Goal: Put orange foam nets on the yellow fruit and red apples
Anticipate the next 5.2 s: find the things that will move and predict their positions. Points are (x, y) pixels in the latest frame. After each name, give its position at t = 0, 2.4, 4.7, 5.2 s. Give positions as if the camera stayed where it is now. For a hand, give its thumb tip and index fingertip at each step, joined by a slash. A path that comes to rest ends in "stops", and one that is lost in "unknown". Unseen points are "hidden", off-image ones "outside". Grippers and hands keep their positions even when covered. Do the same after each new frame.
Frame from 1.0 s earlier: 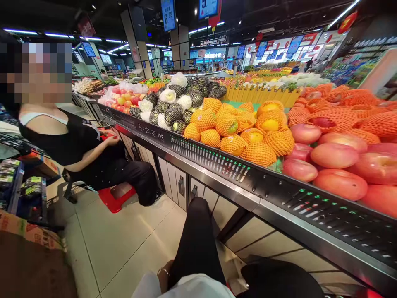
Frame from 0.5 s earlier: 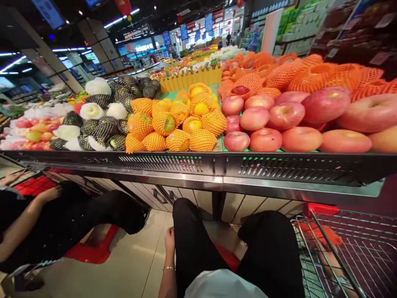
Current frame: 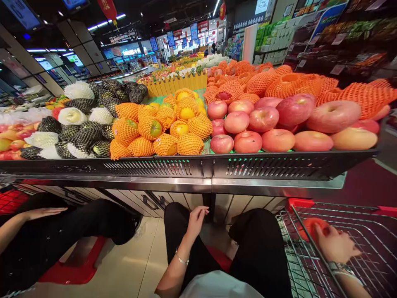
orange foam net: (311, 229) (234, 229) hidden (222, 213)
red apple: (295, 109) (295, 109) (233, 203) (230, 201)
left hand: (203, 208)/(207, 209) (228, 222)/(234, 215) unknown
right hand: (317, 210)/(333, 229) (245, 233)/(236, 224) (226, 229)/(227, 186) (239, 208)/(230, 185)

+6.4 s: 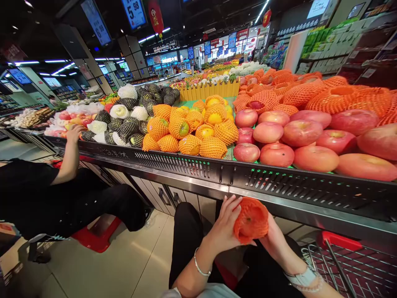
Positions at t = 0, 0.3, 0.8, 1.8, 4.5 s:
orange foam net: (251, 220) (251, 220) (243, 221) hidden (292, 100)
red apple: (250, 220) (251, 221) (242, 219) hidden (290, 102)
left hand: (256, 255)/(238, 205) (262, 251)/(241, 207) (255, 244)/(224, 203) (206, 202)/(198, 186) (229, 218)/(233, 204)

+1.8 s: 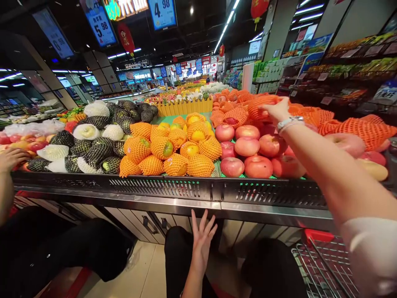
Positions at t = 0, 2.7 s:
left hand: (202, 230)/(190, 210) (232, 247)/(230, 226)

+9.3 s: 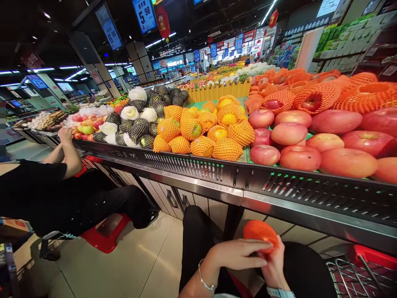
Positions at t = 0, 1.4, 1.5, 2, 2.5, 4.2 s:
orange foam net: (261, 235) (238, 232) (240, 232) (235, 233) (233, 232) (319, 192)
red apple: (261, 238) (239, 230) (240, 230) (235, 233) (233, 233) (320, 192)
left hand: (267, 256)/(276, 252) (225, 216)/(227, 217) (224, 216)/(225, 219) (218, 212)/(218, 218) (222, 210)/(219, 216) (221, 220)/(218, 197)

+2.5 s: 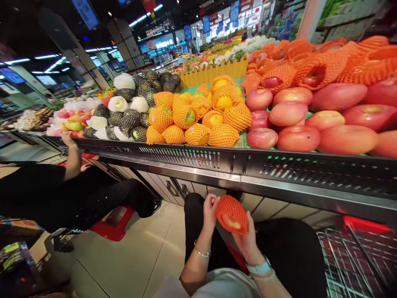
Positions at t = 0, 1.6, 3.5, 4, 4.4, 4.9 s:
orange foam net: (232, 215) (317, 172) (304, 53) stops
red apple: (232, 217) (318, 173) hidden hidden hidden hidden
orange foam net: hidden hidden hidden (268, 229) (247, 225) (250, 225)
left hand: (221, 196)/(218, 202) (219, 207)/(216, 185) (213, 200)/(216, 202) (245, 217)/(268, 223) unknown
right hand: (245, 210)/(233, 205) (299, 183)/(362, 167) unknown

